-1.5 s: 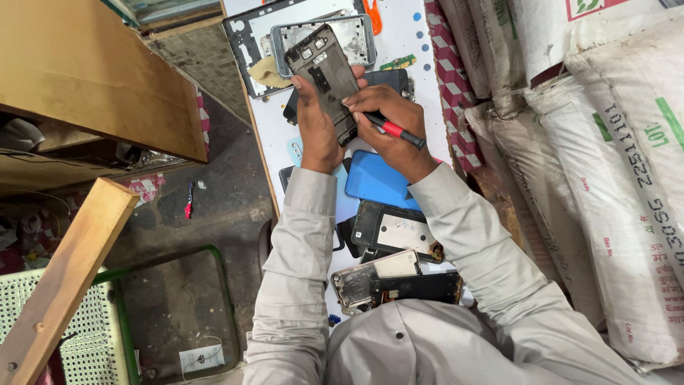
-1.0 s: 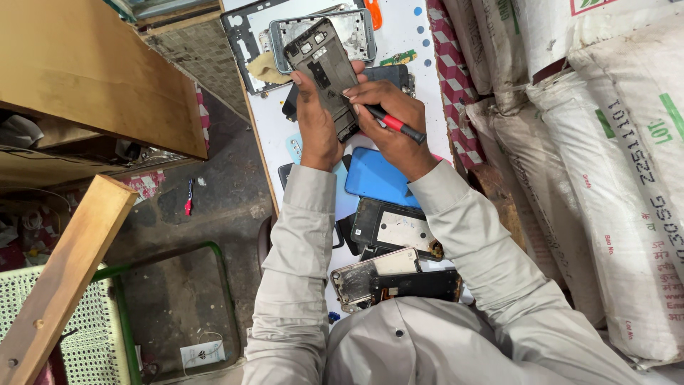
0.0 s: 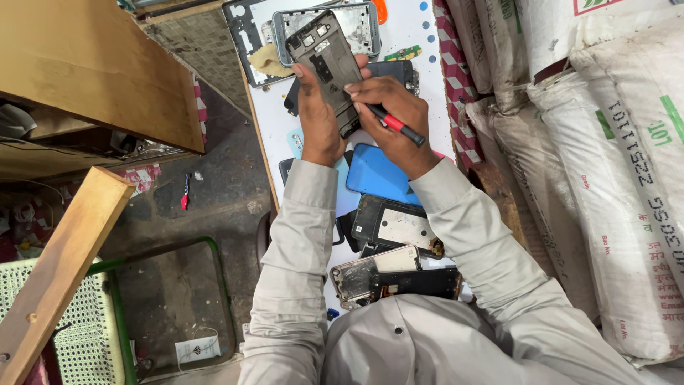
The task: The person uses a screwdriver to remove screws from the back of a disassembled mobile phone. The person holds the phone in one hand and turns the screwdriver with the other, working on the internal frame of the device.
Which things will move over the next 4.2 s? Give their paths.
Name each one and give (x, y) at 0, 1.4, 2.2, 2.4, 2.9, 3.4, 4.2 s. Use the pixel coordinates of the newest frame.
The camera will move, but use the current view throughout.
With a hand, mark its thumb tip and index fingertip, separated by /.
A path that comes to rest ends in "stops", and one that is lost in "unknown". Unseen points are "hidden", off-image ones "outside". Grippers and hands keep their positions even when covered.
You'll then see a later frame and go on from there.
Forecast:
red and black screwdriver: (391, 122) (391, 124) (395, 117) (393, 116) (392, 107) stops
left hand: (291, 68)/(344, 52) (290, 68)/(344, 51) (316, 70)/(322, 20) (313, 77)/(322, 21) (298, 65)/(288, 17) (314, 65)/(321, 21) (319, 67)/(329, 25)
right hand: (357, 105)/(357, 97) (359, 106)/(358, 100) (363, 100)/(369, 85) (363, 98)/(369, 85) (355, 98)/(362, 81) (361, 88)/(369, 80) (363, 89)/(368, 80)

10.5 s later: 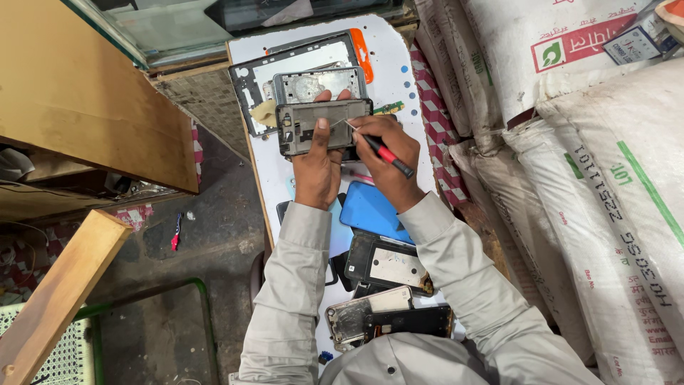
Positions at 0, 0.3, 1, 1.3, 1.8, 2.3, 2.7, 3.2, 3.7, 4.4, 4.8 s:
right hand: (356, 135)/(359, 130) (355, 137)/(359, 132) (355, 136)/(358, 131) (356, 136)/(360, 131) (352, 139)/(356, 134) (353, 141)/(355, 134) (356, 138)/(355, 130) (355, 138)/(357, 131) (355, 139)/(356, 131) (350, 147)/(352, 140) (346, 150)/(348, 143)

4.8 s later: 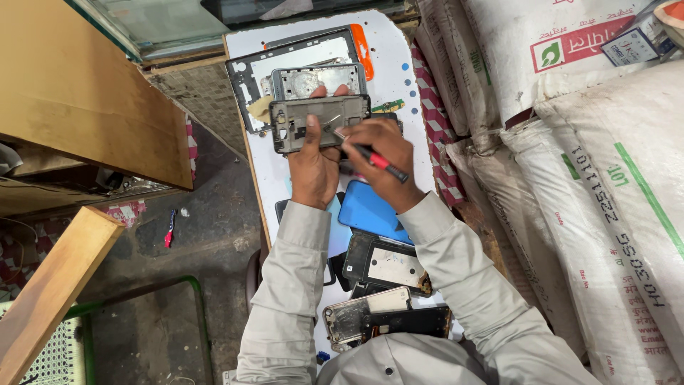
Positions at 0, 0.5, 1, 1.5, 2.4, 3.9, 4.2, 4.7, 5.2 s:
red and black screwdriver: (375, 158) (370, 162) (377, 159) (377, 160) (362, 169) (384, 178) (382, 171) (387, 174) (388, 175)
left hand: (312, 117)/(323, 91) (298, 114)/(324, 89) (294, 117)/(324, 86) (302, 122)/(322, 88) (309, 123)/(322, 94) (304, 125)/(310, 101) (294, 120)/(301, 106) (301, 121)/(303, 114) (302, 124)/(304, 122)
right hand: (346, 148)/(349, 141) (342, 150)/(346, 144) (354, 141)/(357, 135) (349, 147)/(352, 137) (345, 159)/(341, 143) (361, 151)/(363, 136) (356, 151)/(362, 143) (350, 153)/(361, 146) (349, 155)/(361, 145)

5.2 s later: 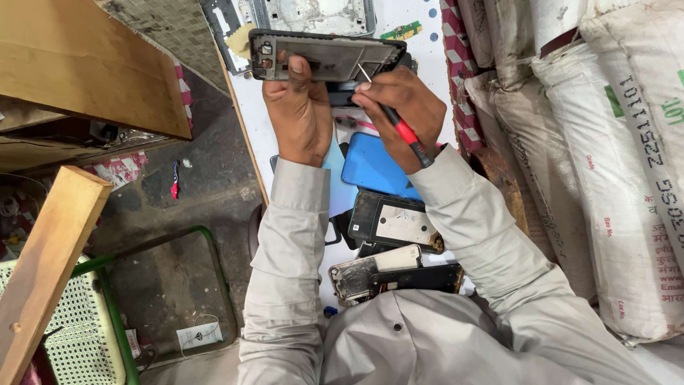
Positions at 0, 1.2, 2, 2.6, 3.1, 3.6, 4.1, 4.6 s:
gray metal phone frame with black rim: (326, 57) (322, 59) (305, 43) (308, 57) (309, 60) (310, 66) stops
red and black screwdriver: (400, 124) (403, 126) (402, 121) (377, 114) (380, 114) (380, 116) (372, 126) (374, 122)
left hand: (293, 60)/(296, 57) (292, 67)/(303, 49) (278, 58)/(269, 13) (269, 54)/(299, 22) (243, 73)/(306, 21) (246, 68)/(307, 18) (242, 66)/(306, 17) (242, 62)/(311, 15)
right hand: (352, 99)/(365, 86) (353, 99)/(365, 87) (381, 102)/(370, 76) (348, 101)/(349, 84) (350, 95)/(349, 86) (352, 99)/(348, 88) (347, 115)/(344, 104) (345, 109)/(344, 100)

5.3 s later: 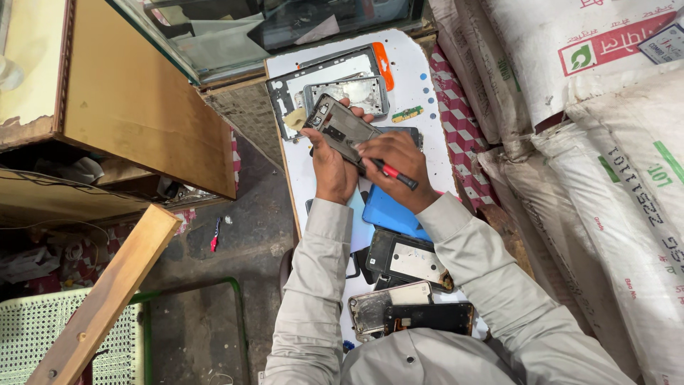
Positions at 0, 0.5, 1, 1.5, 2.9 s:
gray metal phone frame with black rim: (344, 132) (349, 128) (352, 121) (341, 106) (351, 105)
red and black screwdriver: (386, 169) (388, 163) (391, 157) (388, 143) (401, 129)
left hand: (301, 131)/(346, 103) (306, 127)/(345, 99) (307, 124)/(335, 100) (303, 125)/(315, 95) (323, 119)/(331, 106)
right hand: (367, 159)/(364, 152) (368, 154)/(367, 149) (370, 146)/(372, 137) (372, 136)/(373, 120) (387, 123)/(384, 113)

